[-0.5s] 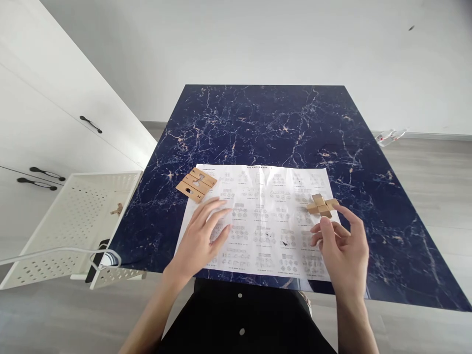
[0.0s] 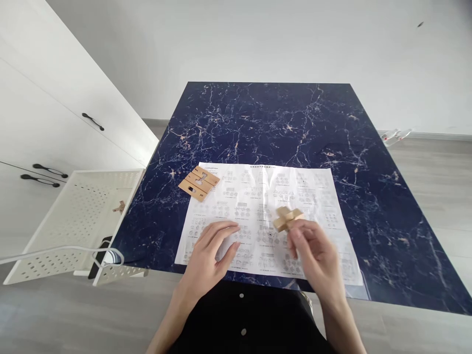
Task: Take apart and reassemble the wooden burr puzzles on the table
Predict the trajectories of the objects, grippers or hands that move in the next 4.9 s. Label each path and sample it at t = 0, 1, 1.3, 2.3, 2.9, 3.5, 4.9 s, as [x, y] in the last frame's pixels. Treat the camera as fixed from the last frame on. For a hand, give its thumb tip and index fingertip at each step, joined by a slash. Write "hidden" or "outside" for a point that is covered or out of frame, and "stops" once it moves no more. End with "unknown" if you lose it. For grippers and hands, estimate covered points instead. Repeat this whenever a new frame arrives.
notched wooden burr stick: [287, 218] [237, 241] [224, 238] [234, 239] [238, 249] [245, 239] [203, 214]
notched wooden burr stick: [292, 217] [230, 247] [216, 243] [224, 250] [225, 258] [234, 249] [229, 262]
notched wooden burr stick: [285, 215] [232, 239] [222, 247] [231, 252] [232, 257] [243, 252] [233, 251]
left hand: [236, 245]/[242, 230] [248, 268]/[241, 222] [239, 260]/[230, 225] [238, 265]/[236, 228] [242, 281]/[238, 231] [248, 264]/[239, 223] [244, 280]/[236, 222]
right hand: [292, 234]/[288, 235] [241, 274]/[230, 275] [244, 272]/[232, 251] [241, 248]/[235, 257] [240, 252]/[237, 275] [251, 253]/[244, 256] [244, 262]/[241, 272]

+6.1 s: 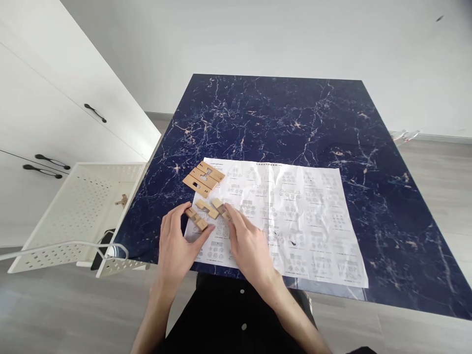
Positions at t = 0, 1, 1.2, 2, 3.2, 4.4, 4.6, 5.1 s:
notched wooden burr stick: [221, 208] [195, 204] [196, 204] [189, 208] stops
notched wooden burr stick: [197, 219] [191, 211] [192, 212] hidden [183, 216] stops
left hand: [212, 225]/[191, 204] [206, 207]/[192, 187] [209, 212]/[193, 190] [215, 221]/[212, 209] [234, 229]/[232, 229] [234, 228]/[232, 229] [233, 231]/[232, 234] [243, 203]/[229, 174]
right hand: [232, 224]/[224, 203] [267, 239]/[259, 226] [266, 244]/[258, 230] [264, 250]/[256, 238] [268, 241]/[260, 240] stops

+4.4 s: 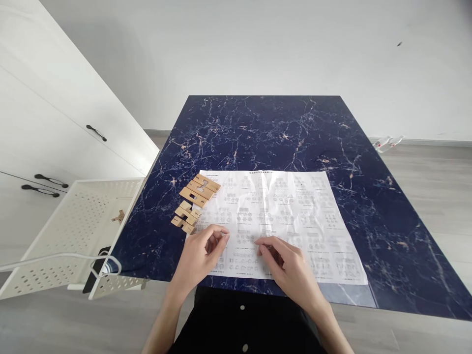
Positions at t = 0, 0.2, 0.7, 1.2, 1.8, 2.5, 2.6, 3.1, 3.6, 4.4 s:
flat wooden piece with closed slot: [193, 197] [193, 197] [193, 197] [191, 198] [193, 198] [223, 197] [227, 203] [234, 227] [233, 225] [227, 218]
flat wooden piece with C-shaped cutout: [200, 190] [200, 190] [200, 190] [199, 190] [211, 189] [233, 196] [237, 204] [245, 236] [244, 227] [242, 216]
flat wooden piece with side notch: [207, 183] [207, 183] [207, 183] [208, 182] [217, 182] [243, 192] [248, 199] [257, 223] stops
left hand: [230, 237]/[229, 239] [229, 241]/[229, 244] [238, 212]/[224, 185] [234, 207]/[213, 184] [242, 212]/[225, 184] [255, 233]/[249, 194] [257, 241]/[255, 204] [252, 254]/[246, 213] [244, 243]/[242, 221] [227, 228]/[226, 218]
right hand: [262, 247]/[254, 247] [262, 248]/[254, 247] [262, 247]/[254, 247] [263, 248]/[255, 248] [262, 248]/[254, 246] [262, 249]/[254, 248] [262, 249]/[254, 249] [260, 245]/[261, 235] [255, 239]/[260, 230] [256, 231]/[264, 228]

